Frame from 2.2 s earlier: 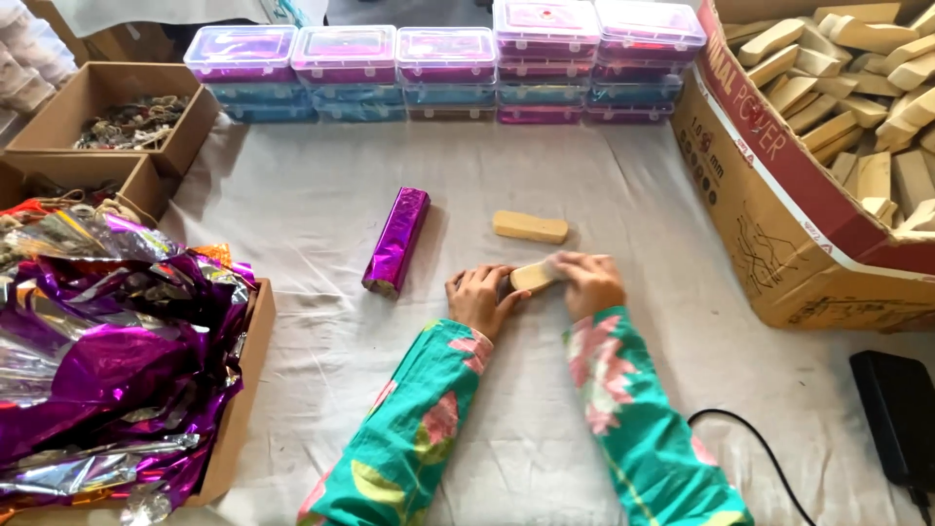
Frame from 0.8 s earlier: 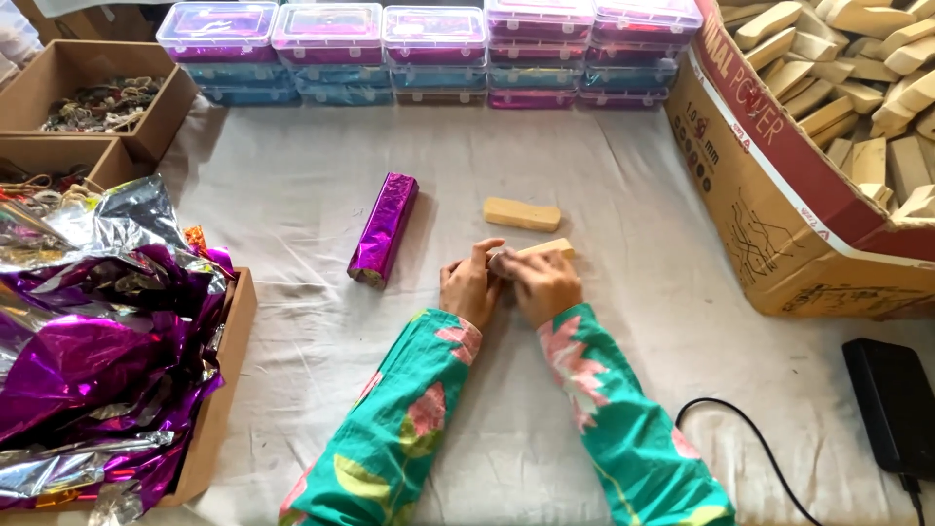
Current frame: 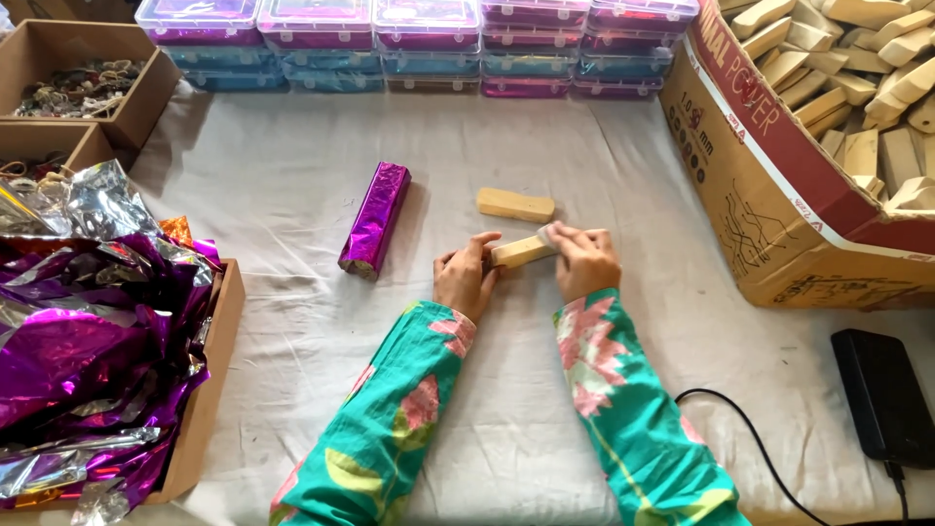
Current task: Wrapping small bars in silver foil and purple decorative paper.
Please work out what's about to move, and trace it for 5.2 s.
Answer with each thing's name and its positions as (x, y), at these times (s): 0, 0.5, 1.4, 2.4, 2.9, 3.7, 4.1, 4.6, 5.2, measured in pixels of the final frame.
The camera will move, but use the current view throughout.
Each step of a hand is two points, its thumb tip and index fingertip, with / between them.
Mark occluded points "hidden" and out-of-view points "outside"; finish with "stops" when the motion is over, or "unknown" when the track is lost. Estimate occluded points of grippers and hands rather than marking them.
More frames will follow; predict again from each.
small white cloth: (548, 237) (544, 237) (503, 253) (514, 247) (508, 249) (546, 237) (503, 252) (526, 242) (541, 245)
right hand: (557, 250)/(547, 231) (553, 250)/(542, 231) (526, 265)/(511, 247) (534, 260)/(518, 240) (528, 260)/(514, 242) (551, 249)/(542, 235) (521, 262)/(509, 250) (538, 258)/(525, 241) (550, 252)/(542, 244)

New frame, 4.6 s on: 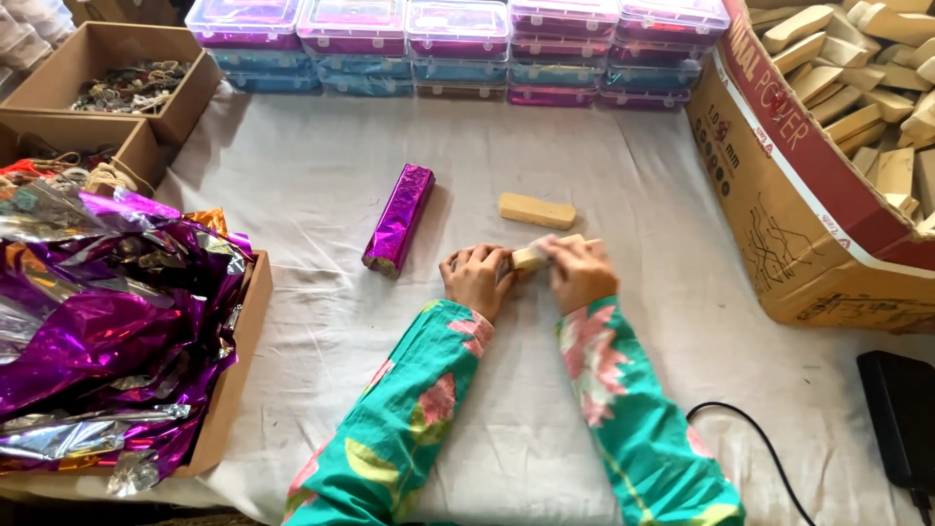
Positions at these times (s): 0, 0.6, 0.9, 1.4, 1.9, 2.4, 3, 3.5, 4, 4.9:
small white cloth: (544, 245) (559, 249) (516, 262) (520, 259) (530, 255) (535, 255) (556, 248) (559, 248) (559, 247) (568, 260)
left hand: (512, 274)/(510, 250) (525, 273)/(514, 249) (513, 281)/(507, 236) (516, 278)/(500, 228) (515, 281)/(501, 230) (517, 281)/(505, 232) (519, 280)/(506, 231) (519, 281)/(507, 232) (521, 281)/(507, 232) (541, 280)/(523, 234)
right hand: (555, 262)/(543, 245) (567, 257)/(559, 248) (535, 269)/(522, 258) (541, 266)/(526, 253) (548, 264)/(535, 252) (550, 262)/(541, 252) (564, 258)/(554, 243) (570, 259)/(558, 242) (571, 259)/(558, 241) (545, 253)/(550, 247)

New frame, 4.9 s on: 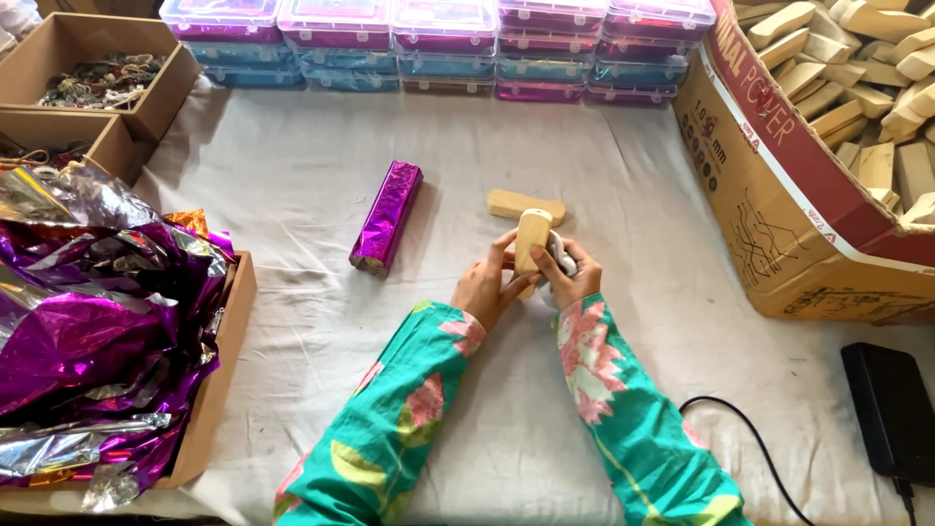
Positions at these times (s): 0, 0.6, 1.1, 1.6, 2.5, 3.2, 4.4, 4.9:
pale wooden bar: (532, 245) (564, 274) (560, 291) (562, 293) (457, 223) stops
pale wooden bar: (526, 206) (526, 206) (526, 206) (526, 206) (523, 207) (522, 251) (534, 257) (536, 255)
small white cloth: (561, 256) (568, 251) (589, 262) (595, 265) (557, 230) (556, 250) (545, 269) (545, 263)
left hand: (535, 276)/(516, 230) (544, 292)/(556, 257) (547, 282)/(551, 283) (545, 283)/(544, 281) (465, 255)/(480, 227) (518, 274)/(503, 236) (512, 276)/(505, 233) (509, 277)/(505, 231)
right hand: (538, 248)/(543, 242) (589, 233)/(578, 246) (633, 222)/(600, 252) (614, 225)/(601, 257) (537, 230)/(550, 201) (545, 255)/(542, 225) (545, 275)/(532, 252) (544, 276)/(533, 248)

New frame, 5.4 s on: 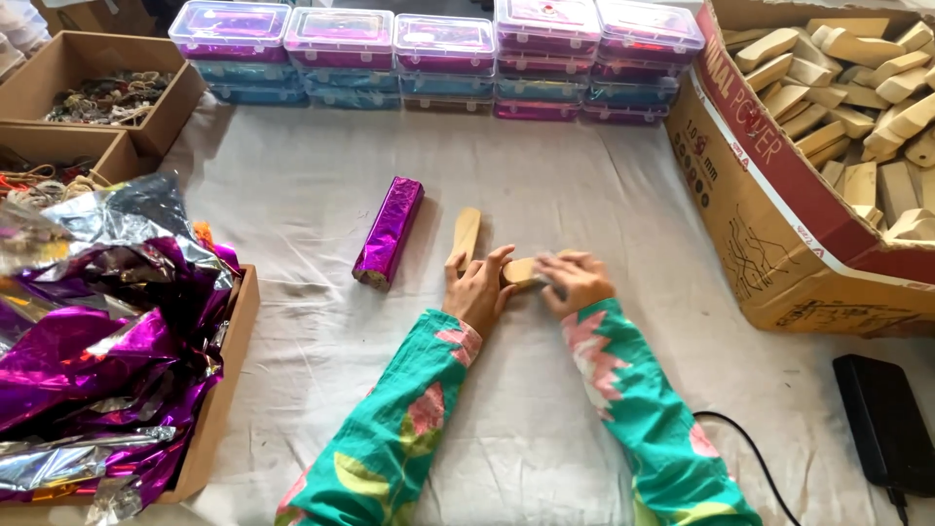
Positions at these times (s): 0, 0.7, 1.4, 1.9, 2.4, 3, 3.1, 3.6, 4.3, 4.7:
small white cloth: (546, 275) (559, 261) (521, 265) (514, 267) (512, 269) (521, 278) (552, 266) (567, 262) (519, 279) (520, 275)
right hand: (548, 288)/(536, 264) (555, 285)/(545, 259) (532, 295)/(517, 273) (529, 298)/(514, 276) (525, 301)/(508, 277) (532, 295)/(518, 274) (550, 285)/(540, 264) (561, 279)/(552, 259) (531, 295)/(517, 276) (530, 295)/(517, 274)

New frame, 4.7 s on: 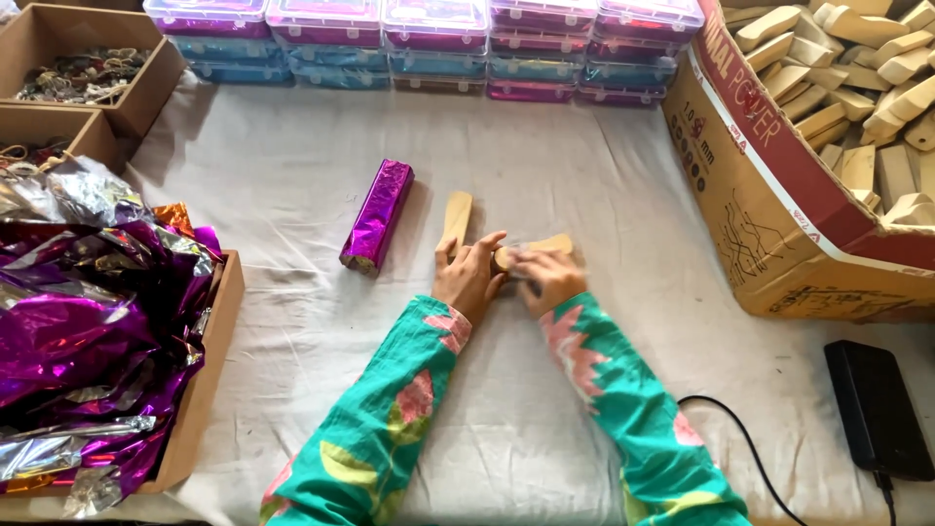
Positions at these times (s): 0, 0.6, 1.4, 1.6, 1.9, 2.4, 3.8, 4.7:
small white cloth: (516, 262) (508, 263) (511, 257) (543, 249) (509, 253) (509, 253) (537, 251) (552, 246)
right hand: (526, 282)/(512, 261) (523, 279)/(509, 260) (528, 279)/(512, 264) (544, 266)/(531, 251) (526, 279)/(513, 263) (528, 278)/(513, 256) (546, 270)/(535, 255) (554, 266)/(544, 247)

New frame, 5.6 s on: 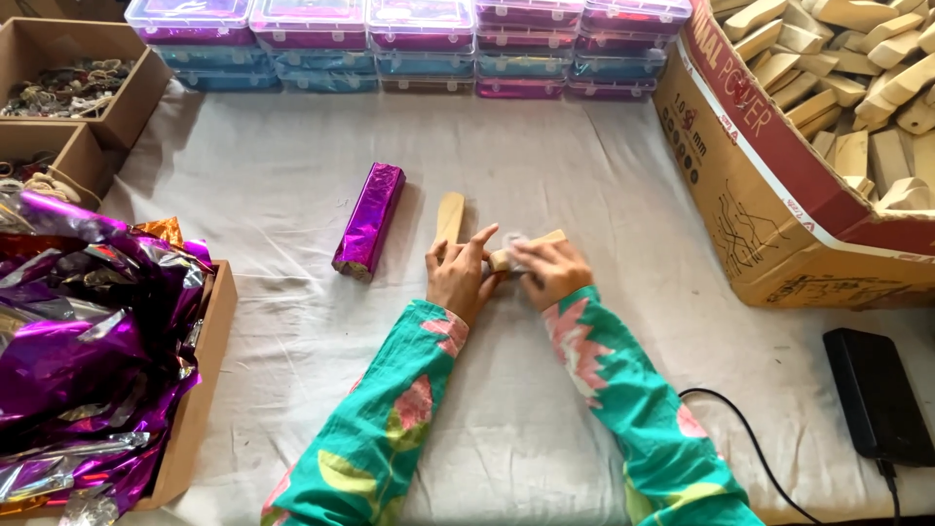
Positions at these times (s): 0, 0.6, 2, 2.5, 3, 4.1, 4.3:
small white cloth: (516, 250) (536, 243) (505, 252) (517, 248) (517, 248) (538, 245) (535, 248)
left hand: (498, 276)/(493, 224) (499, 275)/(494, 224) (497, 275)/(496, 228) (502, 272)/(498, 247) (502, 271)/(497, 247) (496, 267)/(494, 253) (503, 278)/(498, 258)
right hand: (529, 271)/(513, 251) (541, 266)/(527, 243) (528, 275)/(506, 256) (532, 269)/(515, 250) (531, 269)/(517, 251) (545, 261)/(532, 244) (542, 266)/(531, 250)

